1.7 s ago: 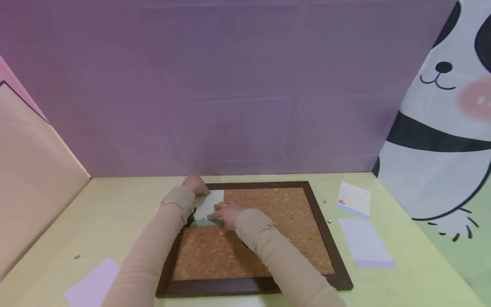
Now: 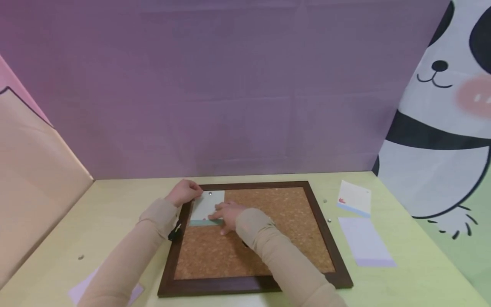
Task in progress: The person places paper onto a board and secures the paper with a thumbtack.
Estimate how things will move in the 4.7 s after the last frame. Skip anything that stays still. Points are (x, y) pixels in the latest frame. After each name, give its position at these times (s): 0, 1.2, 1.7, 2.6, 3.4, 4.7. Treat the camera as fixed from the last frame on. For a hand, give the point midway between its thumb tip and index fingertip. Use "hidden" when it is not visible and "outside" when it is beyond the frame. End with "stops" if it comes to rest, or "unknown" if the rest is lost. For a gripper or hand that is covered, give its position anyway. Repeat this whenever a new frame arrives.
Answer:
left hand: (203, 192) (193, 203) (187, 211) (179, 227) (158, 236) (122, 262)

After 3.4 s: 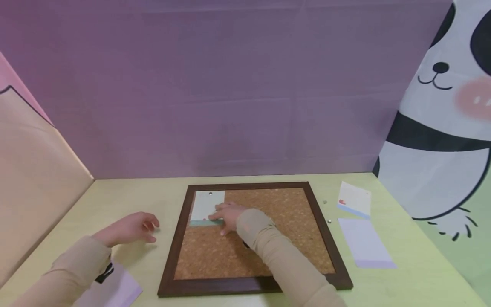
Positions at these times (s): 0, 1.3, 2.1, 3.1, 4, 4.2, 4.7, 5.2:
left hand: (158, 236) (122, 262) (124, 267) (120, 272) (114, 270) (116, 272) stops

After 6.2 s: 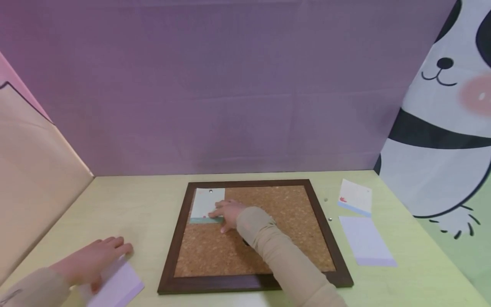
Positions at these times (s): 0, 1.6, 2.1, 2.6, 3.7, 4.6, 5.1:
lavender note paper: (113, 286) (113, 282) (127, 259) (130, 242) (162, 231) (172, 234) (172, 240)
left hand: (115, 270) (119, 263) (120, 249) (130, 228) (160, 218) (168, 220) (159, 229)

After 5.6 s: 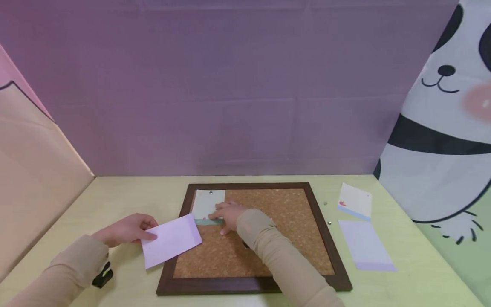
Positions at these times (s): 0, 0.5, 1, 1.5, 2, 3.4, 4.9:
lavender note paper: (170, 241) (176, 225) (179, 223) (184, 231) (189, 237) (199, 249) (202, 250)
left hand: (160, 235) (165, 214) (168, 208) (182, 205) (192, 208) (211, 222) (213, 223)

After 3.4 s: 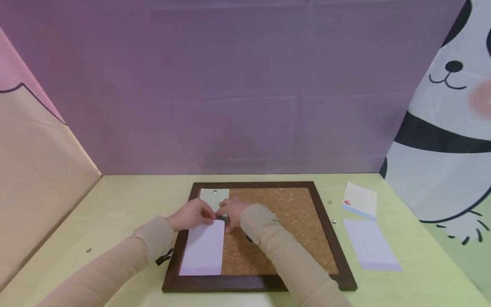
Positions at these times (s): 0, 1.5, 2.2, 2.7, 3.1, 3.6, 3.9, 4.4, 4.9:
left hand: (215, 221) (218, 222) (218, 222) (218, 222) (218, 221) (213, 212) (206, 205) (195, 205) (192, 211)
right hand: (221, 224) (220, 226) (230, 237) (226, 259) stops

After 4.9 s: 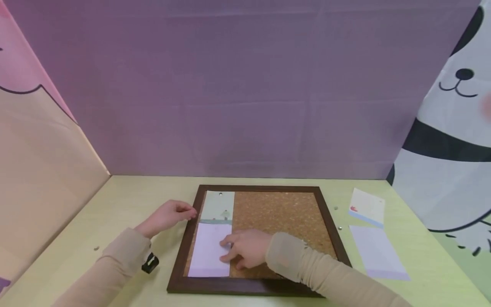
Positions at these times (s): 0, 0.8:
left hand: (198, 213) (179, 212)

